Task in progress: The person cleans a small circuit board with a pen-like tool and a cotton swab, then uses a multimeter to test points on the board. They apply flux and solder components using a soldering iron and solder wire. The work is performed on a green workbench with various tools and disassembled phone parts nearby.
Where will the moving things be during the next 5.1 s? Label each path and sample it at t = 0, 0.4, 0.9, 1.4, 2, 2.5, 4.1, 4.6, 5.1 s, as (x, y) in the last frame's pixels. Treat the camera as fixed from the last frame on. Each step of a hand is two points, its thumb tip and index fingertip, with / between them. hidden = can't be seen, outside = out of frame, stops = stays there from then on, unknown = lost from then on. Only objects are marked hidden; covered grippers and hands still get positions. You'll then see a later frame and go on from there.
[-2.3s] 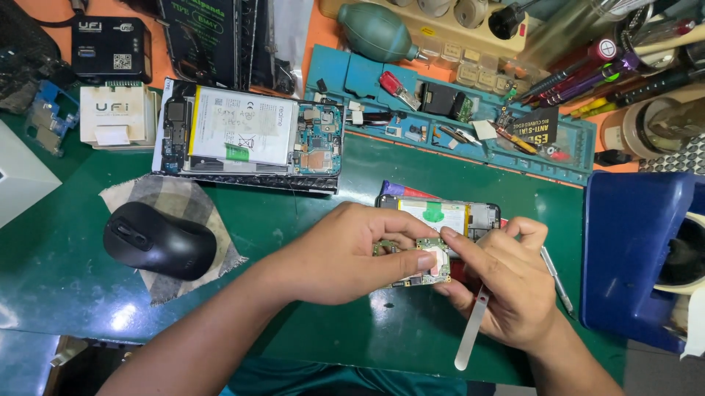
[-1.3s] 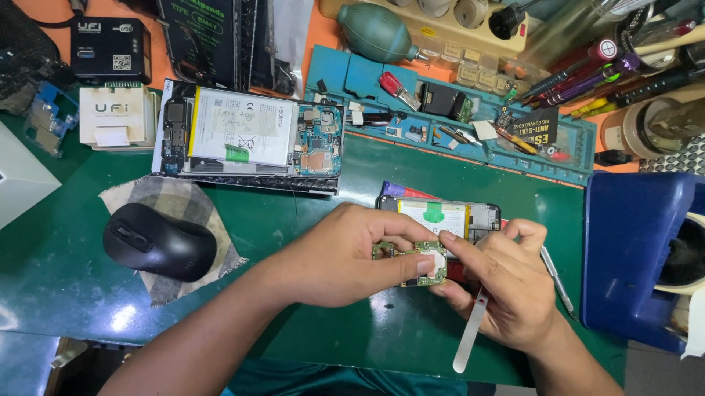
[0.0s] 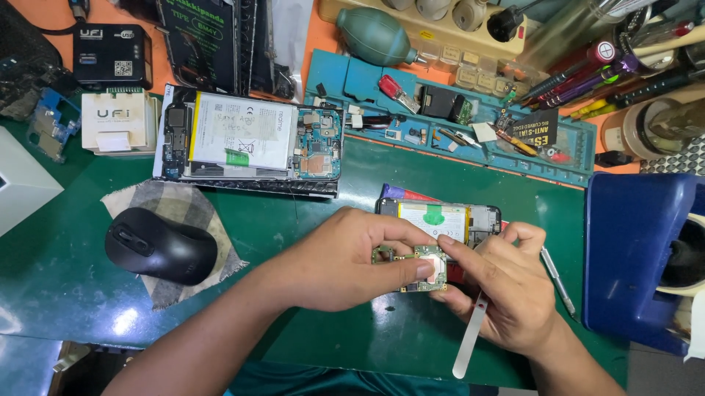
small green circuit board: (415, 268) (415, 269) (415, 270) (415, 273) (416, 271) (419, 269) (398, 261) outside outside
metal tweezers: (477, 320) (477, 322) (478, 321) (515, 324) (528, 205) (514, 199) (489, 207) hidden hidden
left hand: (431, 269)/(445, 256) (430, 270)/(443, 254) (429, 269)/(441, 259) (431, 276)/(444, 262) (434, 272)/(443, 256) (429, 266)/(444, 254) (399, 290)/(421, 235) outside outside
right hand: (437, 291)/(445, 240) (436, 292)/(446, 242) (433, 291)/(445, 244) (460, 308)/(482, 239) (529, 215)/(533, 205) (517, 214)/(521, 195) (516, 208)/(529, 183) unknown

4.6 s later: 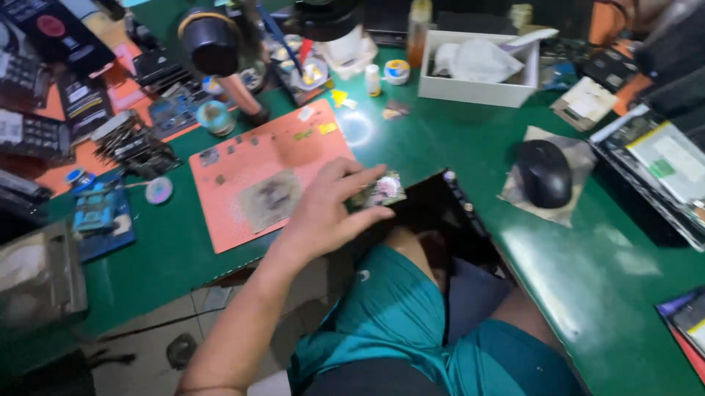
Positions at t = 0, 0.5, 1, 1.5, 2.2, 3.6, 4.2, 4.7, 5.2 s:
small green circuit board: (378, 191) (281, 153) (281, 153) (281, 153) (281, 153) (281, 153) (281, 153) (292, 147) (311, 147)
multimeter probe with black lead: hidden hidden hidden hidden hidden hidden (324, 240) (399, 199) (346, 148)
multimeter probe with red lead: hidden hidden hidden hidden hidden (187, 328) (330, 264) (405, 225) (365, 184)
left hand: (390, 216)/(383, 171) (241, 178)/(216, 135) (251, 179)/(215, 127) (236, 171)/(214, 129) (200, 287)/(177, 287) (66, 351)/(109, 348) (232, 210)/(192, 164) (279, 159)/(275, 132) (295, 147)/(292, 131)

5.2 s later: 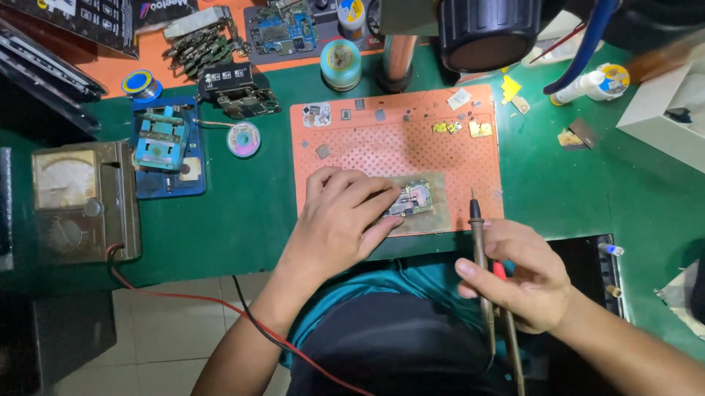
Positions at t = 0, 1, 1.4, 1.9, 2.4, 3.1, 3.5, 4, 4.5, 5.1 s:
multimeter probe with black lead: (480, 251) (349, 224) (355, 232) (357, 235) (358, 235) (357, 234) (358, 232) (368, 234) (373, 234) (378, 238)
multimeter probe with red lead: (507, 314) (480, 251) (471, 253) (468, 255) (459, 259) (476, 262) (485, 257) (482, 252) (484, 253) (481, 258)
left hand: (402, 217)/(398, 193) (387, 211)/(374, 204) (396, 215)/(383, 210) (394, 217)/(385, 214) (387, 227)/(378, 213) (396, 221)/(386, 211) (401, 219)/(391, 209) (410, 222)/(400, 212) (410, 222)/(403, 212) (405, 232)/(401, 212)
right hand: (454, 280)/(455, 264) (451, 243)/(450, 213) (431, 238)/(427, 223) (428, 234)/(426, 222) (423, 238)/(419, 226) (430, 230)/(423, 225) (443, 228)/(435, 221) (441, 220)/(433, 215) (441, 219)/(433, 217) (439, 227)/(434, 220)

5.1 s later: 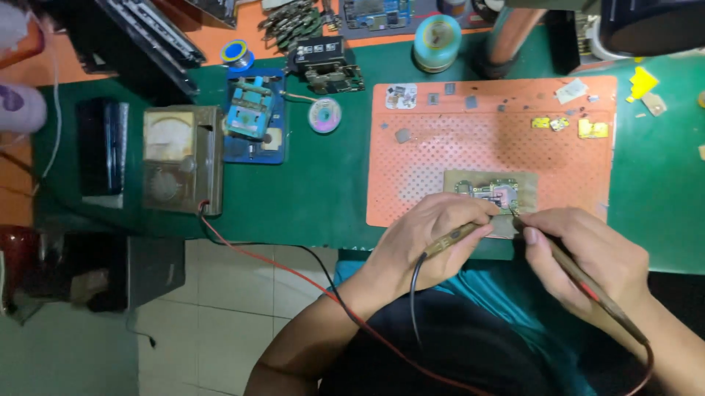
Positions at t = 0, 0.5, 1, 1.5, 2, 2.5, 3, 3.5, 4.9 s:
multimeter probe with black lead: (457, 235) (457, 234) (443, 239) (441, 241) (451, 242) (456, 240) (448, 242) (433, 228) (446, 231)
left hand: (489, 234)/(489, 212) (486, 233)/(486, 214) (495, 229)/(491, 213) (499, 229)/(492, 218) (493, 233)/(491, 223) (492, 234)/(490, 220) (494, 231)/(489, 221) (498, 222)/(489, 209) (504, 224)/(494, 214)

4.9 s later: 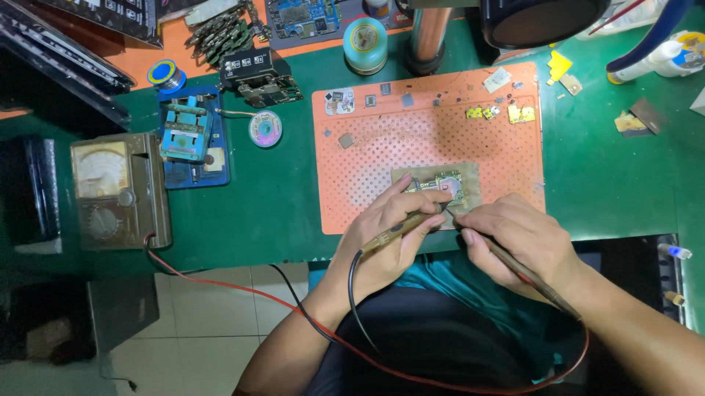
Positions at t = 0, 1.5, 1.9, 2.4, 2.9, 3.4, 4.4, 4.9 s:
multimeter probe with black lead: (399, 229) (437, 347) (317, 324) (293, 275) hidden hidden hidden hidden
multimeter probe with red lead: (515, 266) (478, 346) (303, 322) (278, 265) hidden hidden hidden hidden
small needle-tip flux bottle: (638, 66) (638, 66) (638, 66) (669, 76) (490, 225) (482, 238) stops
left hand: (445, 217)/(434, 209) (469, 377)/(462, 323) (325, 328)/(329, 339) (296, 345)/(280, 344) (405, 240)/(389, 196) (415, 220)/(413, 186) stops
right hand: (461, 230)/(455, 224) (459, 329)/(485, 316) (529, 228)/(539, 226) (684, 65)/(699, 67) (494, 233)/(473, 200) (473, 247)/(471, 222) (472, 242)/(470, 222) (473, 240)/(471, 223)

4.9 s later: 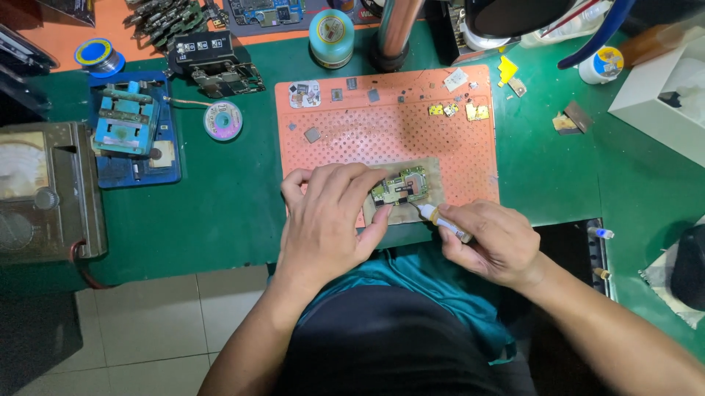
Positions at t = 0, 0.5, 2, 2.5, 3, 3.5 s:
small needle-tip flux bottle: (447, 223) (449, 222) (562, 136) stops
blue and yellow solder wire spool: (100, 57) (100, 57) (78, 50) (391, 251) (396, 251) (402, 257)
left hand: (388, 208)/(386, 172) (388, 207)/(385, 171) (91, 52)/(69, 55) (392, 274)/(379, 228) (419, 293)/(387, 217) (417, 278)/(399, 229)
right hand: (439, 229)/(437, 212) (441, 229)/(438, 212) (521, 198)/(550, 182) (423, 275)/(401, 228) (449, 258)/(444, 243) (443, 265)/(430, 248)

